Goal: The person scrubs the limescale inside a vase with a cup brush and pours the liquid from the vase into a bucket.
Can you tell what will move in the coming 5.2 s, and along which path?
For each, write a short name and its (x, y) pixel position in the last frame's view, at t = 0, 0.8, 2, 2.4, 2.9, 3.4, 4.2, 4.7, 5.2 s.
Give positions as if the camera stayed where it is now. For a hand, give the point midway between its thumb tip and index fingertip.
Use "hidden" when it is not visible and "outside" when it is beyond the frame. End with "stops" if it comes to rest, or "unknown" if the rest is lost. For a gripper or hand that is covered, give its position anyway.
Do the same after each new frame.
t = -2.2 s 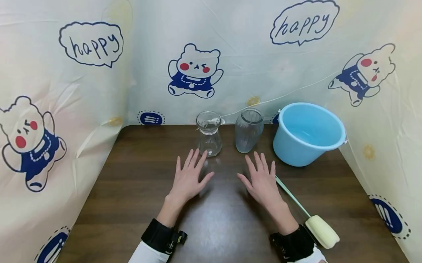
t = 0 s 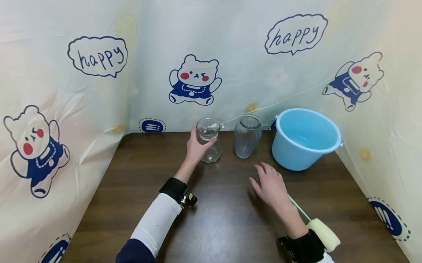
clear flared glass vase: (209, 140) (215, 156) (229, 180) stops
sponge cup brush with green handle: (308, 218) (308, 218) (308, 218) (308, 218) (308, 218) (301, 211) (268, 165) (265, 135) (244, 140)
left hand: (202, 133) (210, 148) (224, 172) (218, 172) (196, 164) (196, 166) (198, 171) stops
right hand: (247, 173) (248, 174) (246, 177) (259, 173) (271, 180) (275, 185) (261, 140) (265, 104) (245, 112)

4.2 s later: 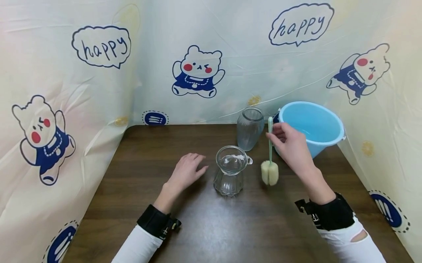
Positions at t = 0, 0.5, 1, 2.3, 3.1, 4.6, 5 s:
clear flared glass vase: (230, 172) (230, 172) (230, 172) (230, 172) (230, 172) (229, 165) (227, 161)
sponge cup brush with green handle: (270, 155) (268, 123) (247, 128) (238, 165) (238, 165) (237, 161) (234, 159)
left hand: (200, 163) (200, 165) (200, 166) (202, 170) (212, 169) (226, 158) (225, 156)
right hand: (263, 133) (268, 95) (248, 103) (237, 150) (243, 147) (231, 142) (228, 141)

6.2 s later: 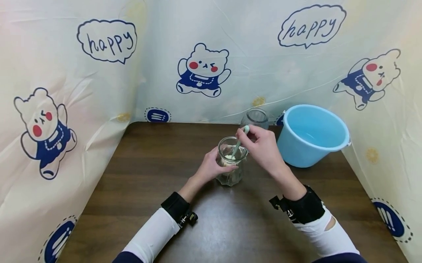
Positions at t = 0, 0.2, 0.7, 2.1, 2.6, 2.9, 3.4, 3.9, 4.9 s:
right hand: (232, 135) (230, 144) (235, 140) (232, 132) (226, 136) (226, 136) (228, 135) (232, 132) (235, 132)

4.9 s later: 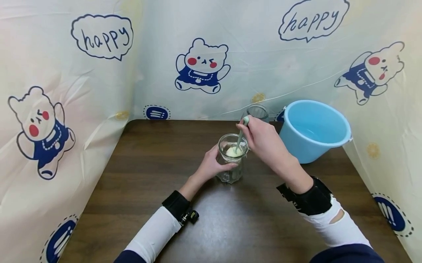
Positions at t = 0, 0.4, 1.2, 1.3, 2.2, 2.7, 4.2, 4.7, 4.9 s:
sponge cup brush with green handle: (238, 142) (239, 139) (238, 143) (238, 149) (239, 150) (236, 155) (240, 144) (234, 147) (236, 144)

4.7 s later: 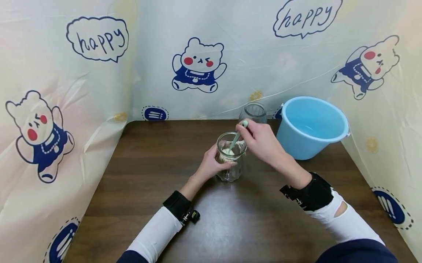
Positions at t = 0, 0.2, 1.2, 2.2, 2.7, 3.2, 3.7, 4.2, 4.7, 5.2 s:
sponge cup brush with green handle: (233, 145) (235, 141) (234, 143) (233, 147) (235, 147) (236, 143) (236, 149) (233, 154) (233, 150) (237, 140)
right hand: (231, 130) (233, 126) (230, 131) (226, 133) (228, 130) (234, 124) (234, 128) (233, 133) (233, 130) (238, 122)

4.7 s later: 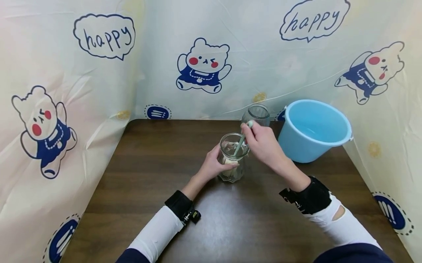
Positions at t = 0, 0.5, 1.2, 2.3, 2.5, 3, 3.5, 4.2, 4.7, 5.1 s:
sponge cup brush with green handle: (237, 151) (241, 140) (238, 141) (240, 143) (240, 143) (240, 143) (239, 149) (240, 146) (236, 154) (240, 144)
right hand: (237, 130) (243, 123) (237, 126) (238, 133) (238, 132) (238, 130) (235, 131) (238, 129) (238, 138) (243, 128)

